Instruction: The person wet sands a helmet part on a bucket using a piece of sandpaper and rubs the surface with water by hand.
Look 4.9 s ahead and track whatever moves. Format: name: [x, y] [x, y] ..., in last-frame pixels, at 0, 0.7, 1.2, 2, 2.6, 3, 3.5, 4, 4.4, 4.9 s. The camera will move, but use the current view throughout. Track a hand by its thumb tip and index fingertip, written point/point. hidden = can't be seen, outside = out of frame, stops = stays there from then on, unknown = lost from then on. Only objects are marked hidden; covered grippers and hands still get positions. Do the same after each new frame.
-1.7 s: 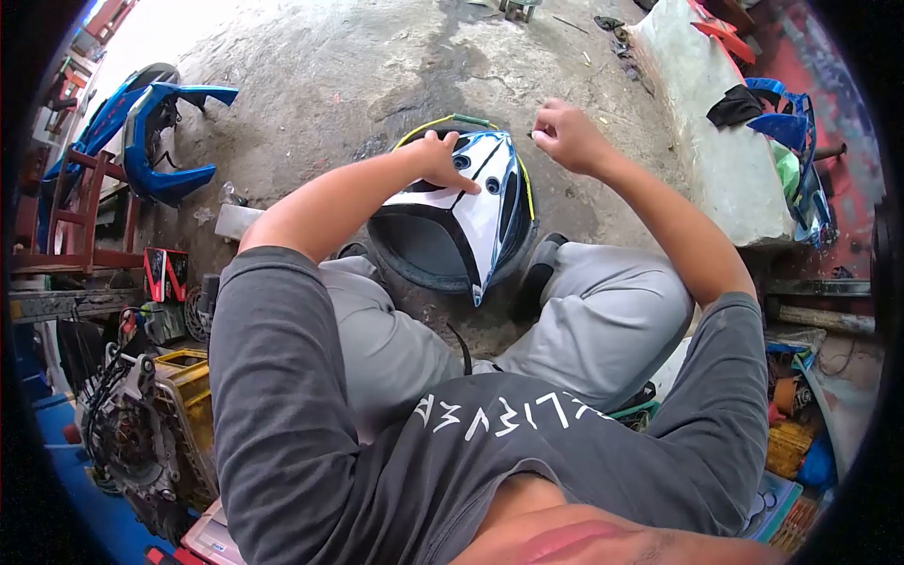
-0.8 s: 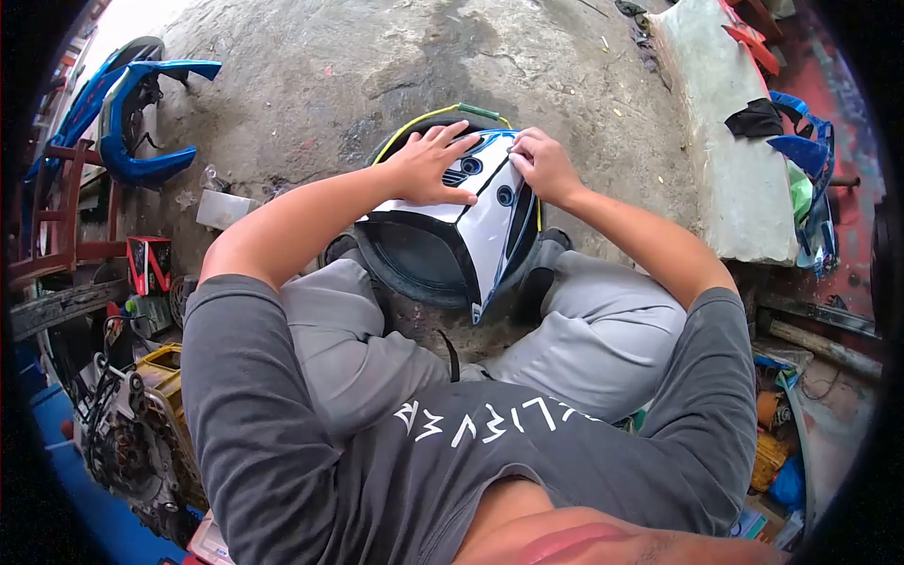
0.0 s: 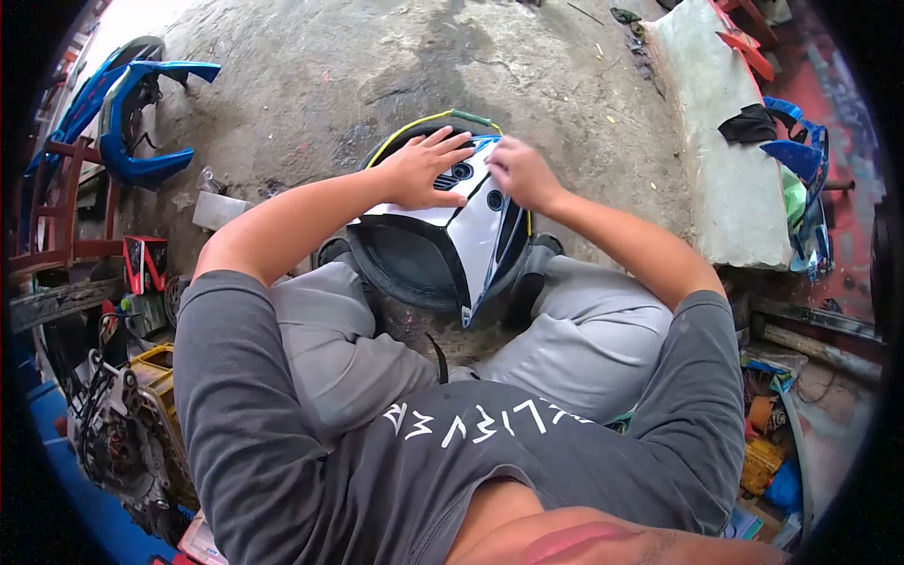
small piece of sandpaper: [489, 161] [499, 155] [502, 146] [502, 150] [496, 172] [501, 168] [506, 156] [488, 168] [482, 177] [491, 163]
left hand: [460, 202]/[473, 147] [458, 203]/[469, 150] [460, 202]/[468, 151] [459, 200]/[470, 150] [451, 195]/[479, 150] [463, 210]/[479, 154] [462, 210]/[486, 164] [461, 208]/[480, 164] [464, 206]/[480, 158] [464, 209]/[480, 154]
right hand: [492, 167]/[492, 166] [504, 168]/[497, 156] [509, 168]/[497, 147] [506, 170]/[502, 151] [502, 184]/[499, 170] [507, 181]/[502, 172] [511, 169]/[502, 156] [501, 183]/[492, 170] [491, 192]/[485, 179] [499, 177]/[493, 164]

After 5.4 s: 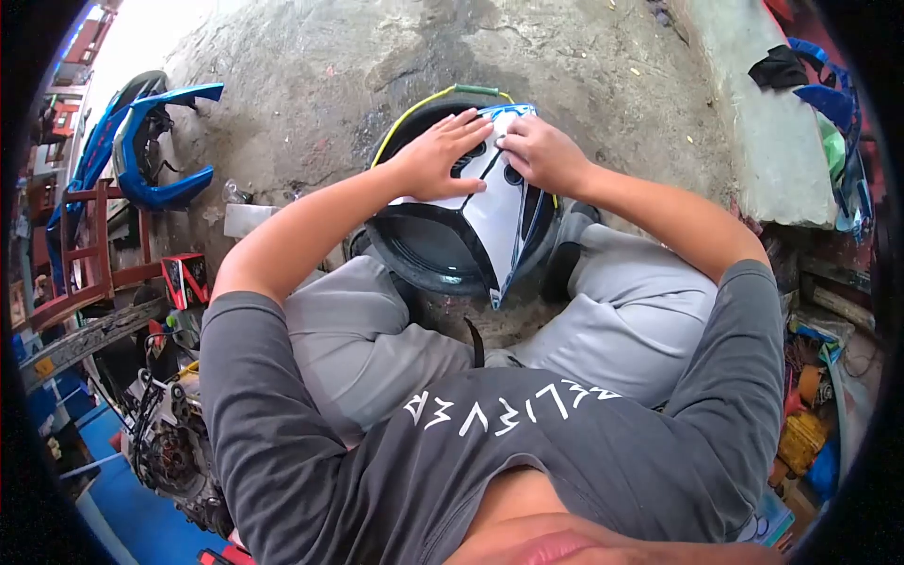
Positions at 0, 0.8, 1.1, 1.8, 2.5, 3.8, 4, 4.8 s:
small piece of sandpaper: [500, 143] [508, 133] [516, 124] [511, 130] [486, 157] [495, 147] [521, 124] [525, 111]
right hand: [505, 158]/[502, 148] [512, 142]/[508, 135] [520, 133]/[515, 127] [518, 140]/[510, 128] [501, 167]/[490, 155] [509, 158]/[497, 145] [529, 135]/[521, 123] [536, 125]/[526, 111]

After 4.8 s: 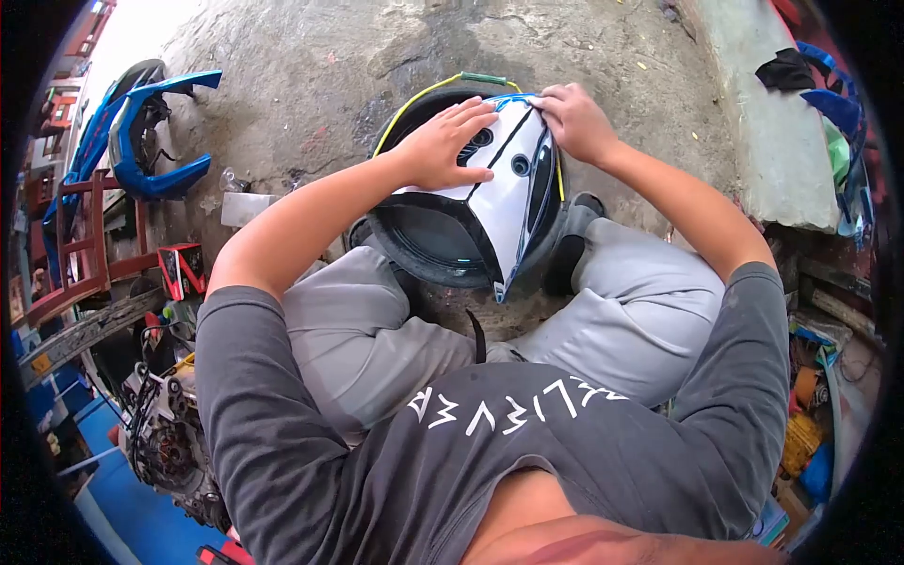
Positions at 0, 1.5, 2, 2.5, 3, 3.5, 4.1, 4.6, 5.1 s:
small piece of sandpaper: [533, 102] [528, 121] [515, 124] [500, 138] [505, 141] [504, 139] [503, 143] [487, 153] [483, 164]
right hand: [544, 116]/[534, 101] [539, 134]/[528, 123] [526, 140]/[512, 124] [515, 153]/[501, 138] [519, 154]/[507, 142] [520, 156]/[503, 136] [512, 158]/[503, 143] [511, 165]/[494, 152] [502, 176]/[486, 166]

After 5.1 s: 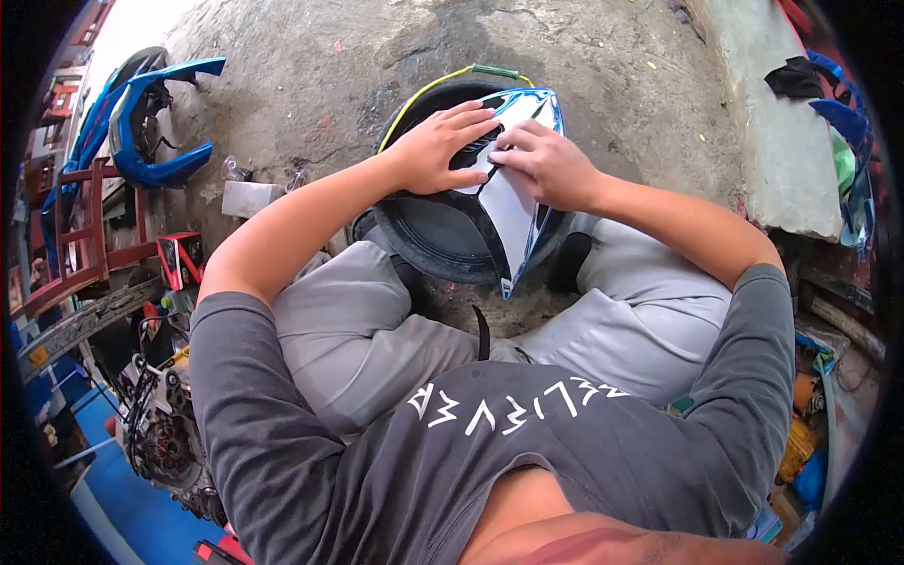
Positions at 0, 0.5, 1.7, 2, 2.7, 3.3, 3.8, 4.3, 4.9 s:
small piece of sandpaper: [494, 158] [506, 143] [511, 122] [541, 101] [537, 95] [499, 122] [518, 103] [535, 92] [502, 121]
right hand: [513, 171]/[497, 160] [520, 161]/[507, 142] [525, 145]/[510, 120] [546, 120]/[539, 95] [547, 115]/[533, 95] [521, 140]/[503, 117] [529, 127]/[519, 101] [539, 122]/[531, 95] [521, 143]/[507, 120]

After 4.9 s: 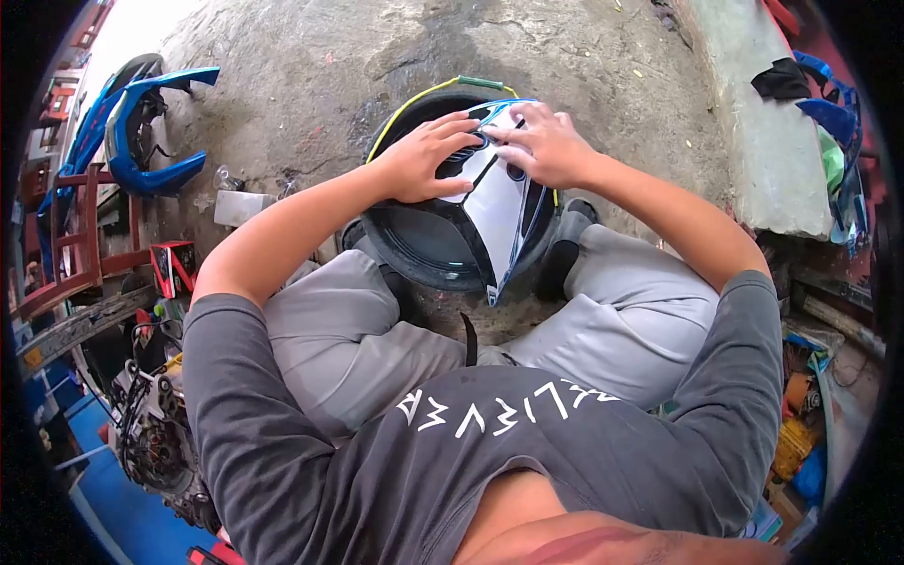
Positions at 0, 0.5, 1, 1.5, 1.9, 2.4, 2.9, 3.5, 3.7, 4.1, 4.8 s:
small piece of sandpaper: [486, 131] [503, 121] [512, 111] [500, 131] [491, 144] [502, 128] [519, 113] [491, 153] [521, 116] [516, 112] [487, 154]
right hand: [504, 153]/[491, 130] [516, 134]/[504, 118] [525, 130]/[516, 114] [512, 151]/[501, 133] [507, 166]/[494, 142] [515, 152]/[506, 127] [524, 143]/[512, 115] [506, 183]/[489, 156] [529, 145]/[515, 117] [524, 140]/[514, 116] [502, 188]/[485, 157]

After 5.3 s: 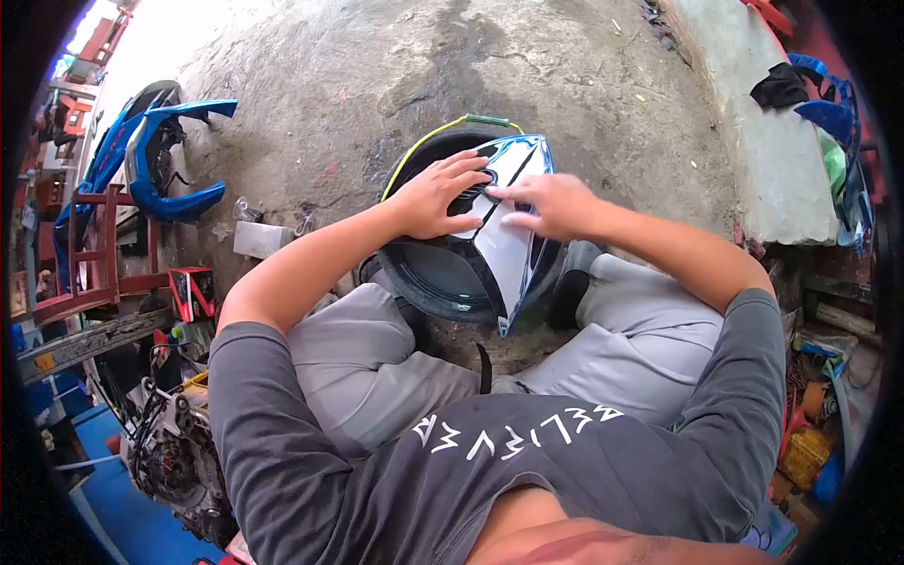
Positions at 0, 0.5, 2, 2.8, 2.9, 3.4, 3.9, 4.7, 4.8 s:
small piece of sandpaper: [492, 194] [499, 187] [520, 159] [508, 171] [499, 186] [506, 169] [537, 137] [529, 141] [511, 159]
right hand: [510, 224]/[492, 192] [513, 217]/[499, 187] [524, 201]/[517, 157] [519, 213]/[505, 172] [519, 224]/[500, 186] [520, 202]/[508, 164] [532, 170]/[536, 135] [522, 180]/[524, 140] [511, 203]/[508, 156]

